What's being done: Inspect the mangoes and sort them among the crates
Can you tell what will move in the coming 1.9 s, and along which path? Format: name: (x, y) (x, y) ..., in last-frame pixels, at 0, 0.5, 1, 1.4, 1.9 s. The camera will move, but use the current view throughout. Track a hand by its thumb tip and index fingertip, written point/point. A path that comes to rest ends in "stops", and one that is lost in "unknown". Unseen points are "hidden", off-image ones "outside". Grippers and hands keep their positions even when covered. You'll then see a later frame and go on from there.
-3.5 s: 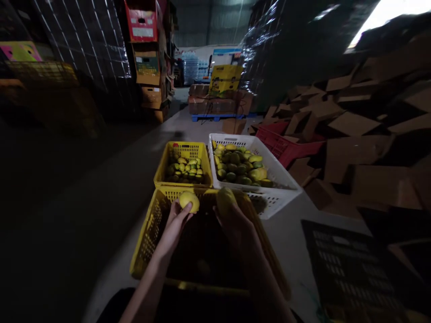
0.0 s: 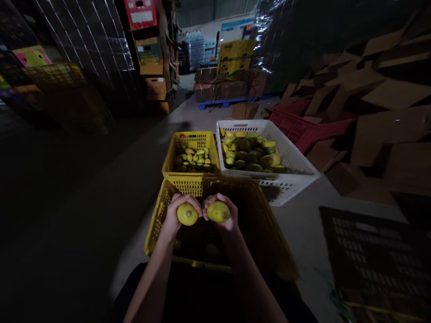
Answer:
yellow mango: (187, 214) (188, 204) (188, 193) (183, 188) (187, 184)
yellow-green mango: hidden (215, 204) (211, 196) (208, 191) (207, 185)
left hand: (190, 195)/(192, 208) (183, 184)/(190, 193) (183, 188)/(190, 184) (180, 183)/(180, 184) (191, 188)/(183, 175)

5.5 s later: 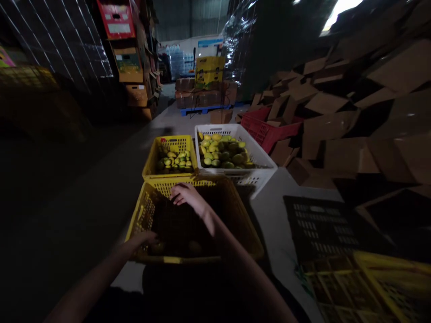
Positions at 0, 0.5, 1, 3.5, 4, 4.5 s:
yellow mango: (157, 248) (157, 248) (156, 246) (169, 195) (161, 184) (164, 191)
plump yellow mango: (195, 248) (195, 248) (186, 243) hidden (191, 177) (177, 189)
left hand: (164, 218)/(160, 226) (154, 244)/(152, 244) (158, 234)/(156, 237) (167, 193)/(172, 188) (155, 177)/(163, 172) (156, 182)/(163, 178)
right hand: (175, 189)/(172, 193) (198, 247)/(193, 240) (181, 240)/(183, 239) unknown

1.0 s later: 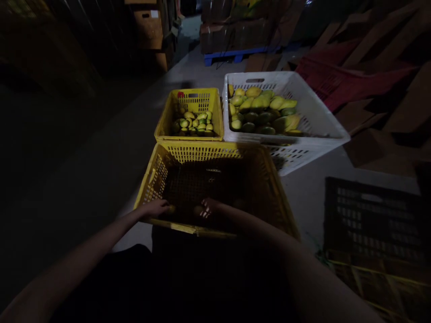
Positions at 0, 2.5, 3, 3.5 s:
yellow mango: (169, 210) (186, 163) (178, 149) (181, 159)
plump yellow mango: (199, 212) hidden (219, 145) (200, 158)
left hand: (171, 199)/(169, 201) (182, 160)/(189, 154) (169, 139)/(179, 134) (169, 145)/(178, 141)

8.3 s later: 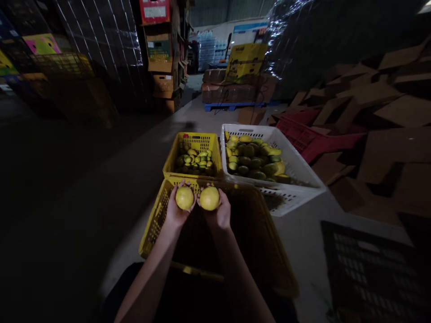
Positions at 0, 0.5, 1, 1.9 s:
yellow mango: (185, 197) (184, 193) (183, 202) (180, 206)
left hand: (179, 185)/(183, 180) (178, 186)/(183, 177) (180, 189)/(181, 187) (179, 187)/(179, 195)

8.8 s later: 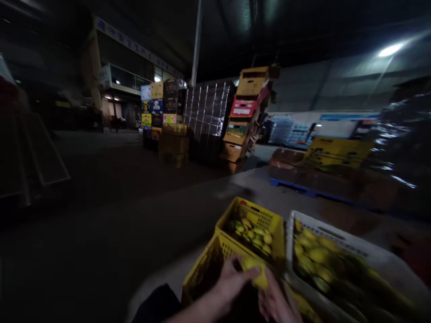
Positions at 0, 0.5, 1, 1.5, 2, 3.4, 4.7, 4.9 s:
plump yellow mango: (257, 273) (291, 293) (288, 302) (276, 278) (284, 282) (289, 294) (278, 277) (279, 281)
left hand: (260, 265)/(248, 256) (288, 282)/(283, 277) (295, 298)/(280, 287) (271, 267)/(261, 268) (274, 273)/(267, 268) (273, 283)/(272, 283) (265, 261)/(262, 258) (269, 263)/(262, 264)

